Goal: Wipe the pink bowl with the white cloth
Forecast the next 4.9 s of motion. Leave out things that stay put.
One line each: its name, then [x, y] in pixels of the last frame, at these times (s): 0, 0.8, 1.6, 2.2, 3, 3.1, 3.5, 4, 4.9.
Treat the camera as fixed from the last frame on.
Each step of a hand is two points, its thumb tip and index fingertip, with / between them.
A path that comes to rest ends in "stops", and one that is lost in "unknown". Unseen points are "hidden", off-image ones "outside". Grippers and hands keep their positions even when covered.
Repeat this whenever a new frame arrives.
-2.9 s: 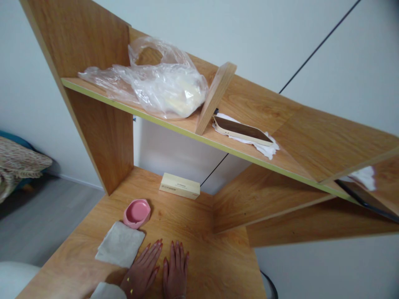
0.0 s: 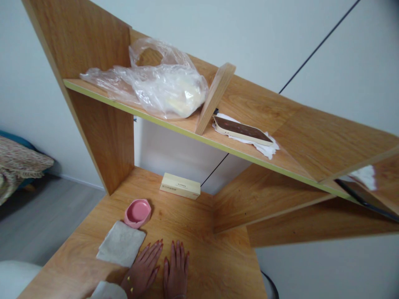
pink bowl: [138, 213] [138, 213] [138, 213] [138, 213] [138, 213] [138, 213] [138, 213] [140, 217] [159, 236]
white cloth: [121, 243] [121, 243] [121, 243] [121, 243] [127, 248] [126, 248] [178, 245] [175, 246] [172, 246]
left hand: [155, 266]/[165, 249] [155, 265]/[165, 250] [154, 265]/[165, 249] [155, 266]/[164, 249] [128, 215]/[129, 202] [126, 212]/[127, 202] [132, 214]/[127, 210] [134, 219]/[131, 213] [158, 235]/[157, 219]

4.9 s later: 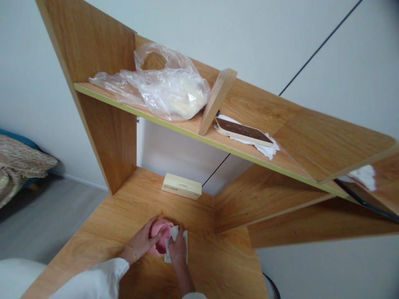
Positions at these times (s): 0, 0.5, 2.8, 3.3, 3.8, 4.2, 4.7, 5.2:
white cloth: [174, 245] [172, 247] [171, 249] [171, 252] [164, 257] [168, 255] [163, 259] [166, 259]
left hand: [160, 234]/[159, 218] [159, 248]/[161, 226] [164, 239]/[162, 218] [157, 251]/[159, 233] [166, 242]/[163, 218] [155, 251]/[160, 233] [161, 243]/[158, 219] [162, 242]/[161, 218]
right hand: [173, 237]/[178, 223] [173, 235]/[178, 222] [172, 232]/[175, 222] [172, 236]/[179, 220] [170, 231]/[168, 234] [170, 240]/[176, 221] [170, 233]/[173, 226] [171, 235]/[174, 225]

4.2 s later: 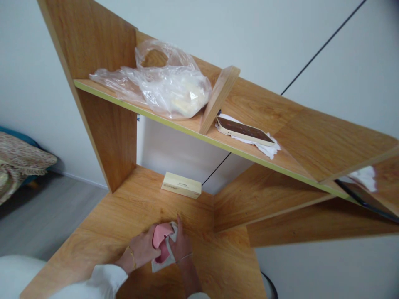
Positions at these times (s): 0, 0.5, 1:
pink bowl: [163, 239] [164, 230] [164, 234]
left hand: [155, 249]/[160, 231] [161, 242]/[158, 217] [162, 241]/[161, 217]

